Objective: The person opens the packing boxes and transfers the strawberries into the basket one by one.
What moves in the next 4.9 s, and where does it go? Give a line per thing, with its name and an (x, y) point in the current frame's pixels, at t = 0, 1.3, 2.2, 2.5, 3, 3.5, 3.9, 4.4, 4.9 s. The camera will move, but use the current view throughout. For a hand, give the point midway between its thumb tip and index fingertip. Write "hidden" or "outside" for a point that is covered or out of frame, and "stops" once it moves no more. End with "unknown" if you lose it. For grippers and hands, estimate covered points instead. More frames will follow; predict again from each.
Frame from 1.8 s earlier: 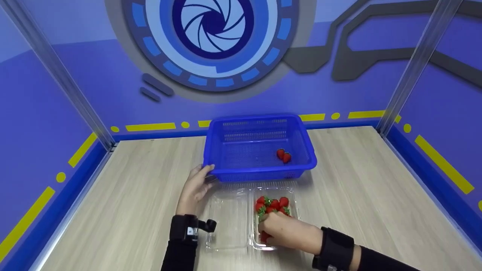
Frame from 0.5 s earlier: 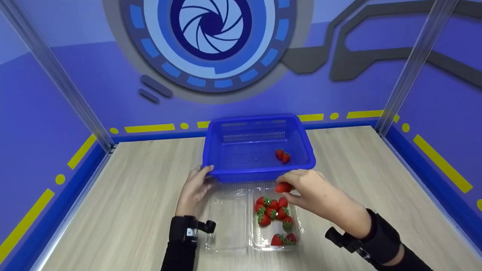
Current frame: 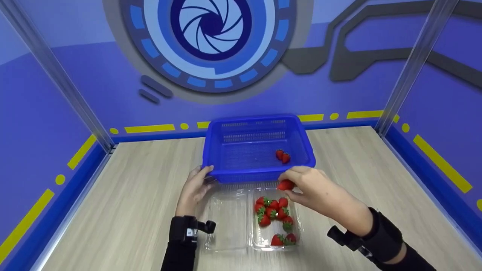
red strawberry: (285, 185) (297, 149) (296, 146) (285, 163) stops
right hand: (285, 190) (299, 154) (298, 152) (296, 150) (294, 154) (283, 177) (277, 227) (278, 247) (278, 245)

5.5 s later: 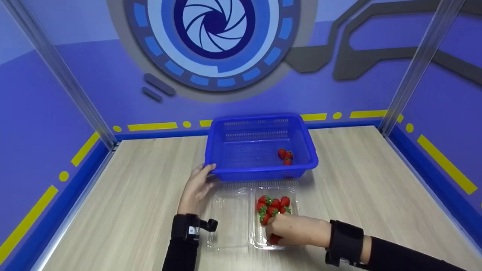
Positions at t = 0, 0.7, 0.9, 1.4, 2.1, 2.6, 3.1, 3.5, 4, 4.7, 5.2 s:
red strawberry: (275, 239) (276, 198) (280, 188) (282, 186) (279, 157) (280, 148) (283, 150) (283, 151) (282, 150) (240, 142) (240, 142)
right hand: (279, 243) (277, 203) (279, 195) (283, 191) (280, 162) (280, 154) (286, 154) (285, 155) (284, 154) (286, 153) (286, 159)

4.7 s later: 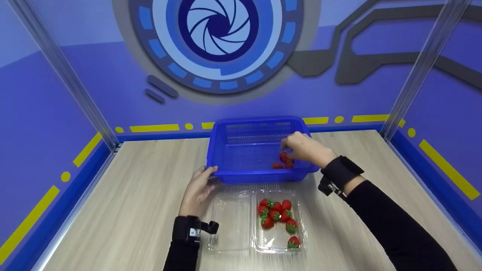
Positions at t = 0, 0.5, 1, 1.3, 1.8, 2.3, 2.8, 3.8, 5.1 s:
red strawberry: (294, 242) (294, 242) (294, 242) (294, 242) (287, 240) (280, 241) (271, 235) (274, 189) (279, 175)
right hand: (288, 156) (288, 162) (280, 189) (281, 225) (296, 244) (289, 241) (275, 235) (274, 196) (279, 180)

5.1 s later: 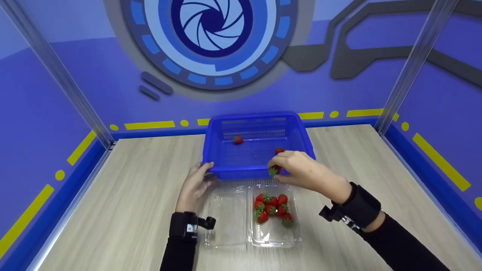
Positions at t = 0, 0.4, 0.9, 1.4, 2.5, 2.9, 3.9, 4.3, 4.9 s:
red strawberry: (274, 170) (280, 153) (279, 150) (280, 151) hidden hidden hidden hidden hidden
right hand: (274, 175) (280, 158) (279, 152) (279, 153) (280, 157) (269, 177) (266, 223) (264, 222) (267, 229)

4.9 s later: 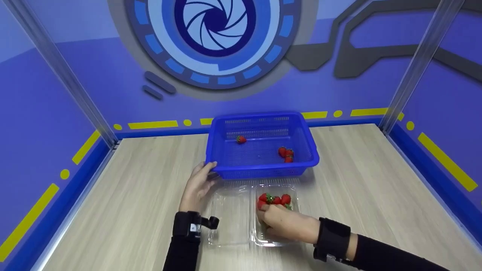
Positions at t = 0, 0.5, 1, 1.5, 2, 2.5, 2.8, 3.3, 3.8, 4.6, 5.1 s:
red strawberry: (265, 224) (266, 225) (269, 216) (277, 187) (280, 184) (277, 173) (276, 161) (282, 147) (285, 147) (286, 150) hidden
right hand: (270, 229) (272, 230) (272, 224) (276, 195) (280, 192) (276, 181) (273, 171) (280, 154) (284, 153) (284, 154) (288, 155)

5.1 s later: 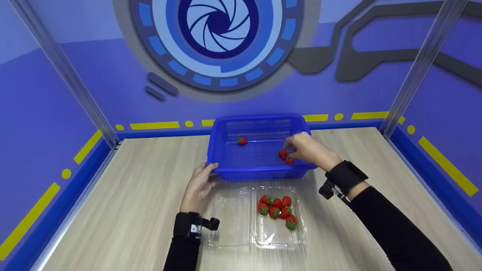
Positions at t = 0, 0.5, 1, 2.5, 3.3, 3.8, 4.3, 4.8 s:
red strawberry: (291, 222) (291, 222) hidden (277, 231) (278, 224) (284, 187) (284, 184) (280, 181)
right hand: (289, 157) (282, 188) (291, 224) (283, 233) (283, 227) (284, 193) (285, 188) (281, 185)

